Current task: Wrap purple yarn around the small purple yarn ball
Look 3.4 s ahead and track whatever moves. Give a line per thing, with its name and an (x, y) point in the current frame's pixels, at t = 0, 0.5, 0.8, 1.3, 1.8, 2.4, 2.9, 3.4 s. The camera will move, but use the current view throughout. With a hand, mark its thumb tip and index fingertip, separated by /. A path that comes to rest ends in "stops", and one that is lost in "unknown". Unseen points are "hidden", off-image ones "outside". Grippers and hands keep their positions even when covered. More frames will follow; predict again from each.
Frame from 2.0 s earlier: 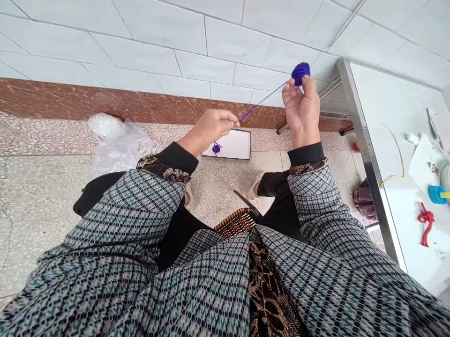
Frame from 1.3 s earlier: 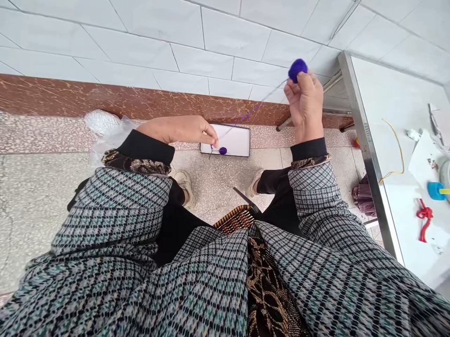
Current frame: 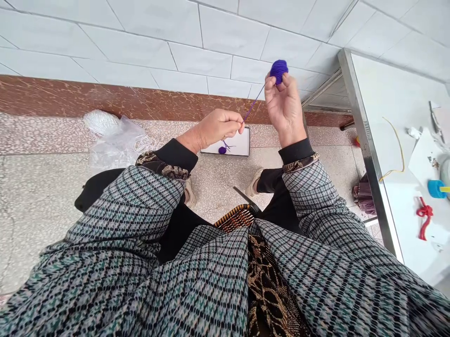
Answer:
larger purple yarn ball: (278, 71) (250, 88) (240, 118) (240, 140) (243, 108) (237, 139) (234, 110) (224, 114)
smaller purple yarn ball: (222, 150) (222, 150) (222, 150) (208, 144) stops
left hand: (241, 126)/(237, 134) (233, 128)/(232, 134) (223, 117)/(224, 124) (226, 121)/(226, 127) (236, 129)/(234, 135) (232, 125)/(232, 132) (235, 111)/(231, 109) unknown
right hand: (272, 69)/(274, 77) (235, 110)/(240, 105) (238, 121)/(239, 109) (244, 145)/(241, 135) (239, 111)/(245, 103) (236, 138)/(235, 128) (233, 107)/(232, 103) (220, 118)/(220, 110)

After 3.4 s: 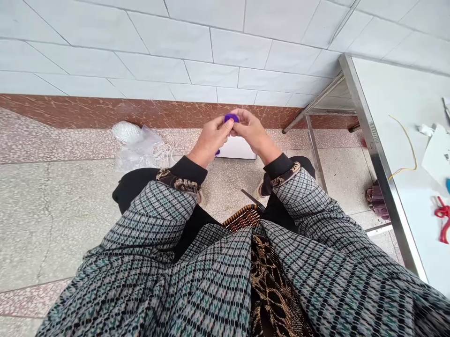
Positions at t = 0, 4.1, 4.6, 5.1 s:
larger purple yarn ball: (231, 120) (232, 152) (233, 151) (230, 138)

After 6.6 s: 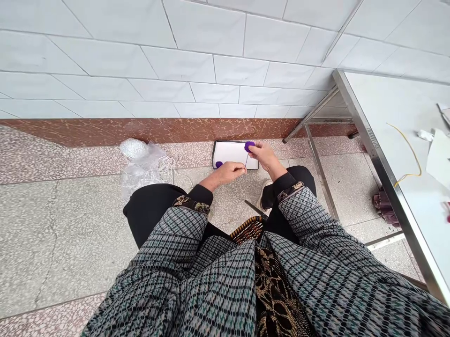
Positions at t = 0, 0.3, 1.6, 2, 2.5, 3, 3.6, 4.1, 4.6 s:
larger purple yarn ball: (250, 147) (241, 172) (248, 146) (248, 143) (239, 167) (243, 164) (257, 136) (241, 159) (241, 166)
left hand: (244, 171)/(243, 176) (236, 161)/(232, 166) (243, 170)/(242, 175) (235, 159)/(235, 162) (233, 158)/(233, 161) (238, 165)/(237, 169) (235, 159)/(235, 162) (233, 155)/(232, 159) (238, 162)/(237, 166)
right hand: (246, 149)/(249, 147) (244, 175)/(239, 169) (243, 150)/(248, 146) (247, 145)/(248, 141) (241, 169)/(237, 164) (242, 166)/(243, 160) (255, 132)/(258, 135) (241, 162)/(238, 157) (241, 166)/(241, 159)

